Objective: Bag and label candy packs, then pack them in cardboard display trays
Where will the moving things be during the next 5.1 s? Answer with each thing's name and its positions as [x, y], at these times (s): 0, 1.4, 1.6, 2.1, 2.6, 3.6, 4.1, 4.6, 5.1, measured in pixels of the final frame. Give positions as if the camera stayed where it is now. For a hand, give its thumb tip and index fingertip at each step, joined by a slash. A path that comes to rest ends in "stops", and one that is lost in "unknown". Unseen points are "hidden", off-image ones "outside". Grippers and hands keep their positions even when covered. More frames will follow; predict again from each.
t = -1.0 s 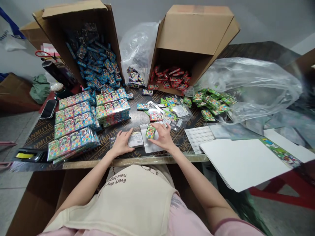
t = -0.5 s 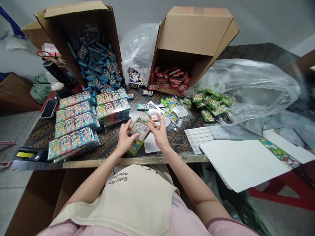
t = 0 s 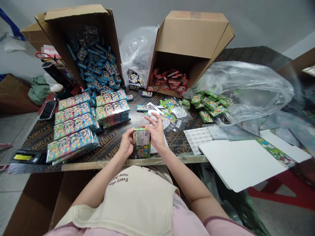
clear bag of candy packs: [141, 142] [145, 147] [145, 146] [144, 143] [143, 144] [123, 143] [133, 135] [136, 142] [135, 143]
left hand: [133, 128]/[134, 131] [139, 141]/[148, 140] [139, 140]/[147, 139] [140, 133]/[140, 136] [144, 133]/[140, 135] [130, 155]/[137, 143] [131, 128]/[134, 121] [132, 129]/[135, 129] [132, 129]/[131, 131]
right hand: [146, 124]/[153, 114] [150, 123]/[149, 123] [149, 125]/[148, 126] [149, 120]/[150, 122] [142, 131]/[144, 131] [146, 122]/[148, 120] [148, 123]/[147, 123] [147, 119]/[148, 120] [133, 127]/[136, 127]

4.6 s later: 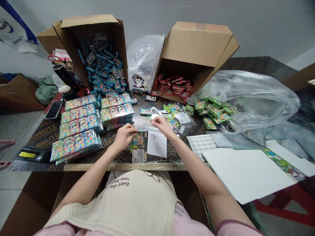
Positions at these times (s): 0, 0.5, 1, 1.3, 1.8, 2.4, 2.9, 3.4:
clear bag of candy packs: [139, 146] [139, 146] [138, 145] [138, 131] [144, 138] [160, 124] [161, 121] [161, 121]
white label sheet: [157, 143] [157, 143] [157, 143] [160, 141] [187, 144] stops
small red candy pack: [160, 119] [160, 119] [160, 119] [160, 119] [159, 121] [192, 131] stops
left hand: [136, 132]/[139, 132] [137, 132]/[136, 134] [140, 140]/[136, 133] [137, 135]/[139, 133] [151, 146]/[157, 142] [169, 133]/[172, 123] [137, 149]/[137, 140] [138, 149]/[137, 139]
right hand: [151, 123]/[152, 124] [138, 131]/[141, 130] [148, 125]/[147, 119] [169, 129]/[164, 130] [156, 126]/[160, 113] [188, 128]/[193, 124] [187, 123]/[188, 120] [273, 178]/[300, 188]

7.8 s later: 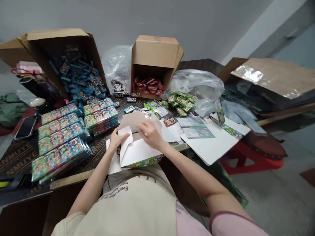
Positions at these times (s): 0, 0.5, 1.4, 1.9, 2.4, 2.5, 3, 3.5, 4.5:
printed cardboard display tray with lid: [139, 146] [139, 146] [137, 149] [140, 148] [149, 152] [151, 151] [160, 135] [149, 124] [152, 119]
left hand: [129, 133]/[122, 127] [123, 129]/[122, 132] [130, 147]/[124, 134] [121, 142]/[116, 137] [133, 152]/[128, 140] [137, 152]/[132, 142] [167, 165]/[172, 160] [146, 143]/[144, 139] [102, 124]/[104, 126]
right hand: [142, 130]/[141, 128] [139, 129]/[143, 114] [139, 143]/[134, 128] [138, 134]/[138, 129] [136, 145]/[130, 127] [141, 130]/[133, 121] [202, 126]/[182, 113] [154, 130]/[151, 124] [93, 115]/[100, 113]

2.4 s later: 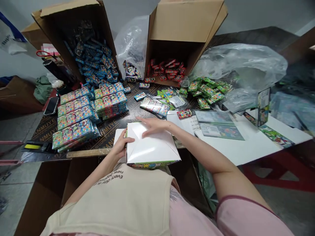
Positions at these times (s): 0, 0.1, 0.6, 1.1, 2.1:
printed cardboard display tray with lid: [151, 144] [152, 144] [163, 129] [157, 115] [161, 110]
left hand: [134, 142]/[131, 130] [137, 143]/[135, 132] [166, 161]/[174, 157] [150, 135]/[148, 130] [109, 111]/[111, 113]
right hand: [139, 135]/[136, 116] [145, 121]/[139, 110] [222, 124]/[199, 105] [163, 122]/[160, 116] [101, 101]/[109, 99]

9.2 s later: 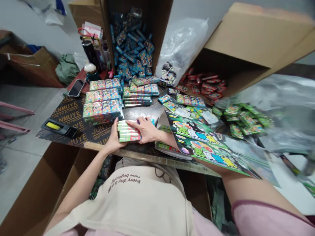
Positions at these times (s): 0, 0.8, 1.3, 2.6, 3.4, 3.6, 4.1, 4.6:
printed cardboard display tray with lid: [192, 141] [192, 141] [192, 141] [192, 141] [168, 124] [165, 123] [167, 127] [164, 125]
stack of bagged candy packs: hidden [183, 153] [183, 153] [183, 153] [168, 138] stops
stack of bagged candy packs: [134, 130] [181, 125] [183, 130] [179, 131] [164, 118] stops
left hand: [128, 142]/[114, 114] [164, 137]/[161, 131] [171, 126]/[171, 111] [173, 129]/[171, 117] [150, 116]/[144, 108] [160, 126]/[157, 114] [149, 114]/[149, 113] [149, 118]/[148, 121]
right hand: [137, 142]/[127, 120] [183, 133]/[179, 112] [179, 137]/[178, 113] [181, 128]/[184, 115] [179, 118]/[184, 109] [162, 133]/[165, 119] [191, 129]/[187, 125] [175, 121]/[173, 122]

